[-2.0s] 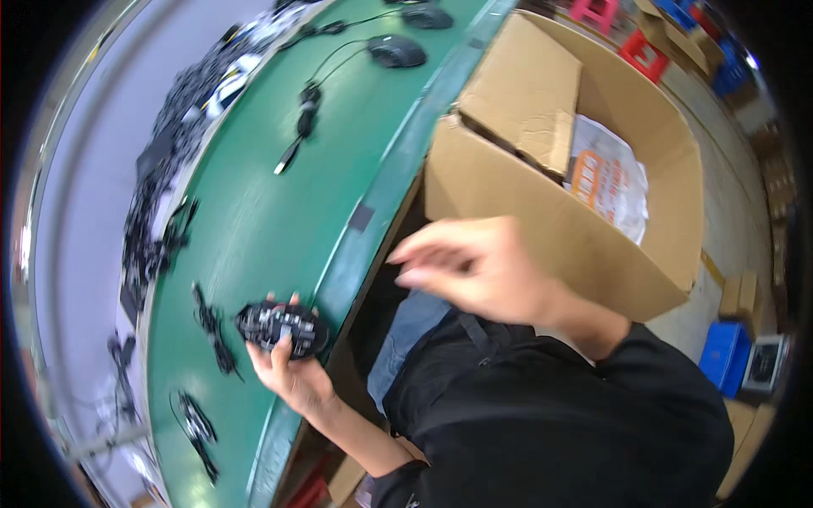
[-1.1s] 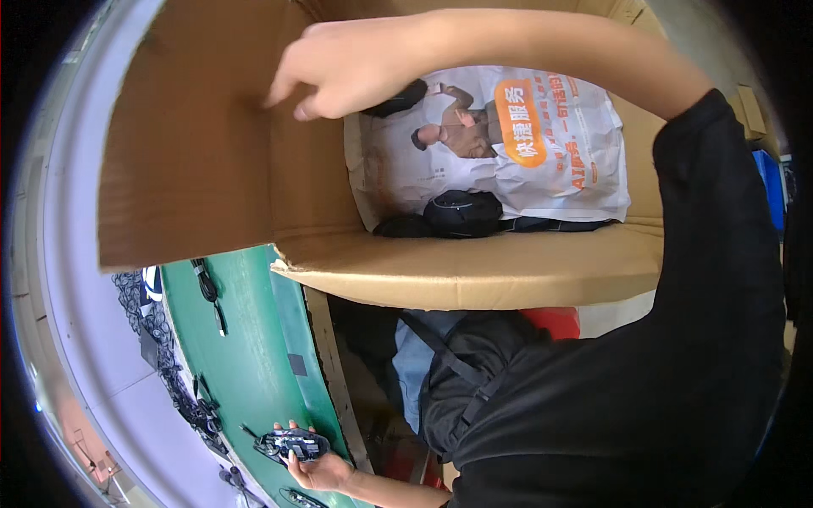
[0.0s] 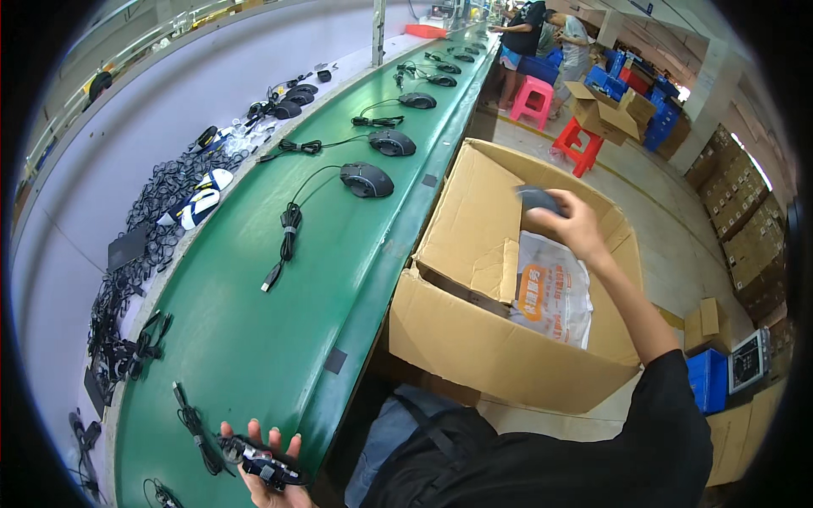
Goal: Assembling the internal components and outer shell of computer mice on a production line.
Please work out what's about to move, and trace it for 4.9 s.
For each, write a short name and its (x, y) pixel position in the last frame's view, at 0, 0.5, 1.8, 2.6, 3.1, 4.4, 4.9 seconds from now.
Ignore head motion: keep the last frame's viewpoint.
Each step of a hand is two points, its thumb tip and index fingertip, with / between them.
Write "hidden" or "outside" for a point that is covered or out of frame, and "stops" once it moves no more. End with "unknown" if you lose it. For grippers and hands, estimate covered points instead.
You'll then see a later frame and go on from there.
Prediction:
black wired mouse base with circuit board: (263, 465) (273, 476) (272, 473) (282, 485) (286, 485) (293, 476) (288, 476)
black mouse top shell: (540, 202) (288, 358) (281, 454) (289, 464) (296, 462) (302, 451) (294, 451)
left hand: (246, 466)/(219, 426) (235, 486)/(224, 450) (246, 483)/(221, 444) (250, 501)/(223, 457) (267, 485)/(239, 463) (294, 487)/(251, 466) (286, 506)/(232, 472)
right hand: (536, 209)/(544, 195) (296, 361)/(259, 356) (302, 481)/(241, 468) (316, 490)/(256, 462) (323, 479)/(267, 473) (330, 475)/(284, 437) (300, 445)/(282, 439)

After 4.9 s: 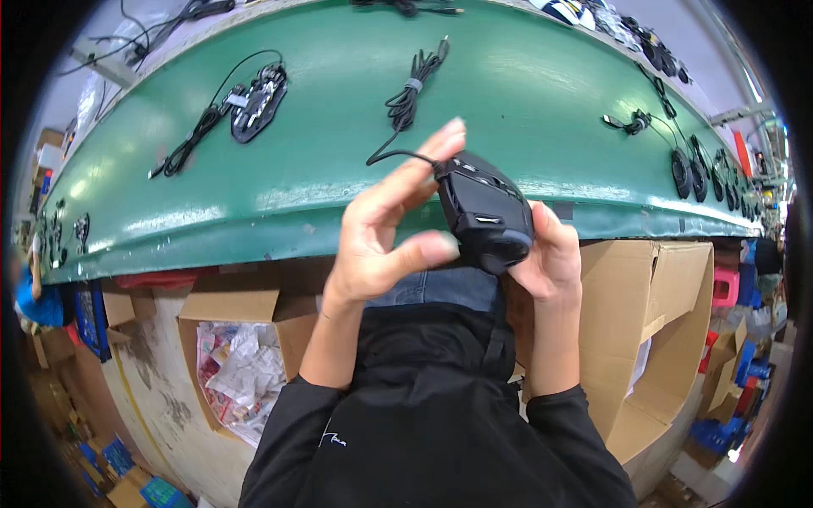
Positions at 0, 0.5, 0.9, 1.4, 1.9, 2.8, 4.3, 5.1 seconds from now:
black wired mouse base with circuit board: (481, 216) (441, 202) (437, 198) (434, 178) (436, 220) (417, 235) (397, 213) (552, 127)
black mouse top shell: (486, 207) (444, 188) (442, 181) (438, 158) (445, 212) (419, 228) (401, 207) (554, 124)
black wired mouse base with circuit board: (258, 102) (258, 102) (258, 102) (258, 102) (258, 102) (258, 102) (258, 102) (310, 100)
left hand: (458, 233)/(451, 139) (432, 222)/(416, 165) (408, 181)/(395, 144) (420, 180)/(392, 129) (423, 237)/(415, 149) (417, 243)/(420, 212) (361, 191)/(375, 165) (358, 201)/(359, 174)
right hand: (532, 215)/(493, 187) (453, 229)/(465, 182) (436, 223)/(464, 168) (433, 198)/(463, 155) (439, 267)/(465, 180) (424, 252)/(442, 202) (409, 251)/(437, 177) (310, 119)/(330, 86)

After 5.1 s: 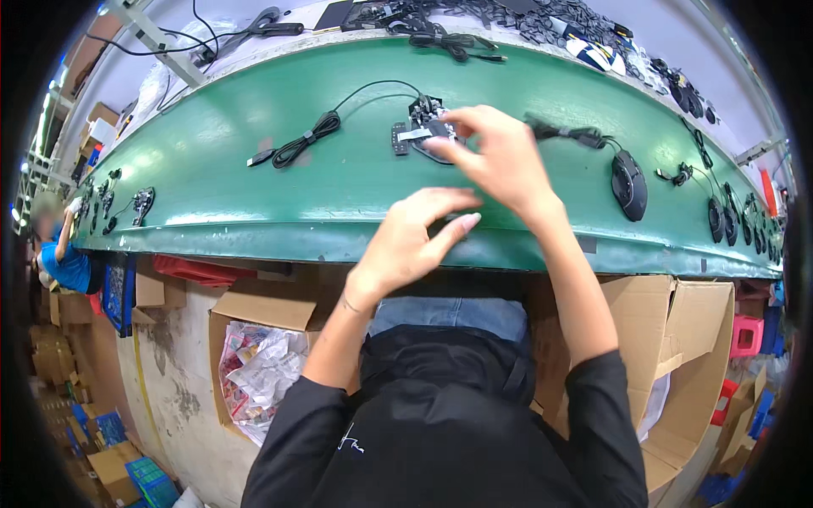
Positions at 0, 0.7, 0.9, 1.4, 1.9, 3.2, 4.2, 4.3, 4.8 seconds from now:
black wired mouse base with circuit board: (432, 130) (440, 177) (457, 204) (446, 205) (437, 216) (431, 210) (392, 200) (390, 192) (372, 163)
left hand: (474, 225)/(474, 202) (400, 142)/(430, 161) (423, 156)/(446, 151) (457, 187)/(452, 155) (456, 221)/(425, 151) (451, 233)/(421, 150) (415, 209)/(433, 148) (414, 204)/(435, 150) (416, 177)/(439, 136)
right hand: (435, 147)/(449, 121) (468, 151)/(454, 153) (474, 194)/(464, 195) (450, 244)/(456, 205) (471, 227)/(475, 207) (447, 251)/(449, 213) (602, 436)/(611, 426) (611, 436)/(617, 429) (588, 384)/(593, 373)

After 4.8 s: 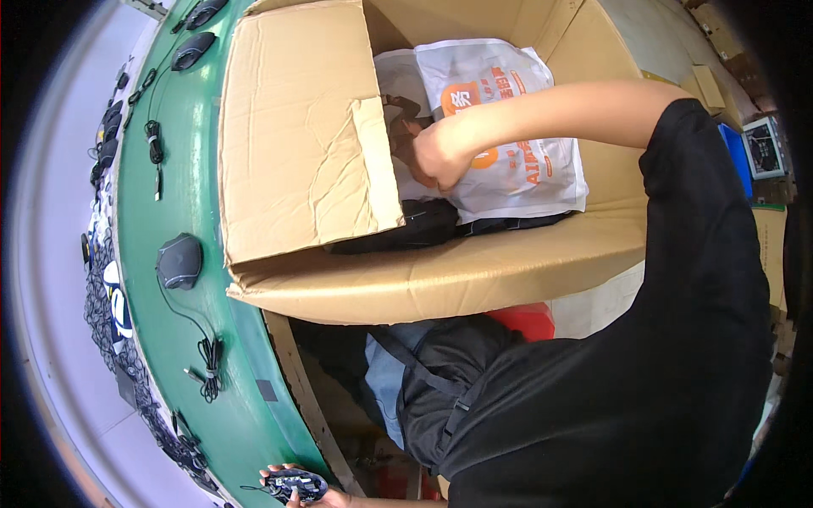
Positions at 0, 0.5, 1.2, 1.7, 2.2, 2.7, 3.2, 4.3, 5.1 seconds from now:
black wired mouse base with circuit board: (296, 485) (297, 479) (289, 450) (287, 451) (287, 454) (293, 475) (300, 473) (301, 464) (281, 456)
black mouse top shell: (426, 221) (408, 232) (253, 384) (241, 387) (268, 463) (288, 468) (296, 466) (292, 457) (276, 450)
left hand: (291, 484)/(258, 464) (291, 485)/(260, 474) (277, 472)/(250, 449) (280, 472)/(253, 456) (280, 477)/(251, 455) (281, 489)/(256, 470) (292, 481)/(261, 478) (307, 467)/(283, 474) (277, 477)/(262, 457)
right hand: (451, 192)/(437, 178) (417, 243)/(426, 203) (264, 399)/(219, 390) (240, 406)/(221, 368) (282, 470)/(244, 467) (313, 462)/(268, 485) (322, 452)/(272, 478) (311, 452)/(267, 456) (279, 432)/(254, 457)

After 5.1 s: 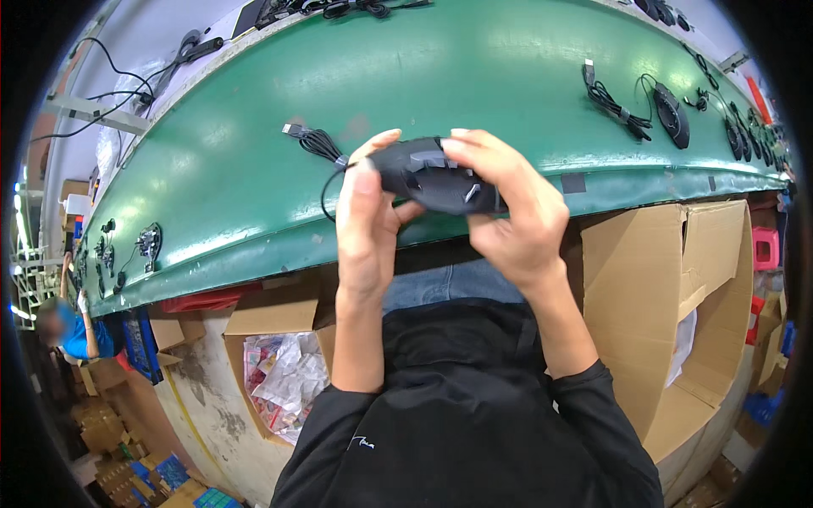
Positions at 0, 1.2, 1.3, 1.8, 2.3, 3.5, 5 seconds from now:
black wired mouse base with circuit board: (432, 184) (442, 231) (438, 229) (426, 223) (454, 208) (580, 33) hidden
black mouse top shell: (434, 173) (444, 222) (440, 220) (431, 216) (458, 199) (580, 28) hidden
left hand: (383, 167)/(396, 136) (440, 243)/(430, 200) (440, 243)/(430, 201) (388, 209)/(400, 175) (436, 212)/(431, 165) (391, 172)/(400, 154) (354, 181)/(356, 174)
right hand: (467, 185)/(456, 145) (469, 254)/(476, 195) (462, 252)/(471, 194) (456, 255)/(465, 204) (490, 232)/(495, 169) (580, 39)/(600, 15) unknown

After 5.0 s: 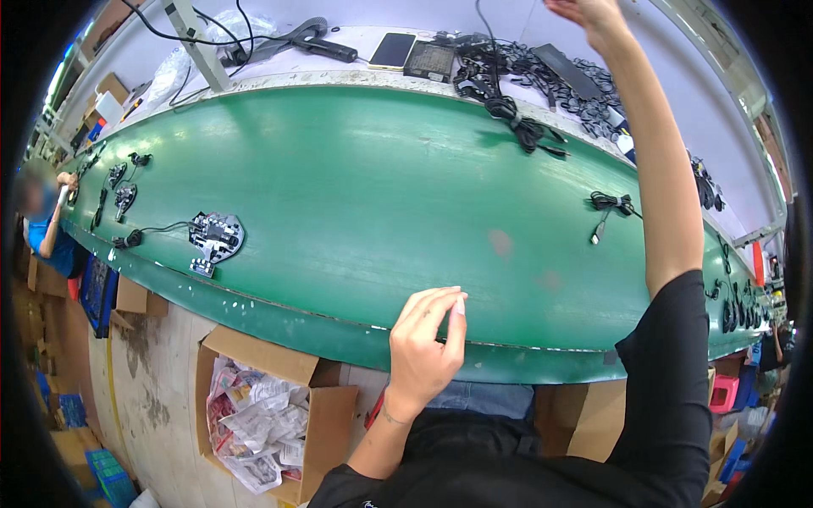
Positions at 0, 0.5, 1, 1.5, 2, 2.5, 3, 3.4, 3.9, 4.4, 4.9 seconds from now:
black wired mouse base with circuit board: hidden (684, 244) (540, 348) (526, 344) (517, 336) (521, 338) (527, 340) stops
left hand: (458, 303)/(460, 296) (567, 322)/(575, 318) (515, 313)/(548, 275) (545, 353)/(547, 304) (533, 351)/(516, 275) (521, 363)/(520, 276) (516, 379)/(526, 279) (528, 385)/(528, 283) (525, 370)/(529, 284) (522, 361)/(527, 286) (537, 358)/(543, 300)
right hand: outside (701, 302)/(694, 294) (521, 397)/(509, 409) (550, 352)/(552, 342) (528, 365)/(535, 352) (528, 366)/(543, 354) (528, 370)/(541, 360) (529, 374)/(541, 363) (526, 375)/(538, 359) (525, 374)/(536, 359) (516, 382)/(530, 371)

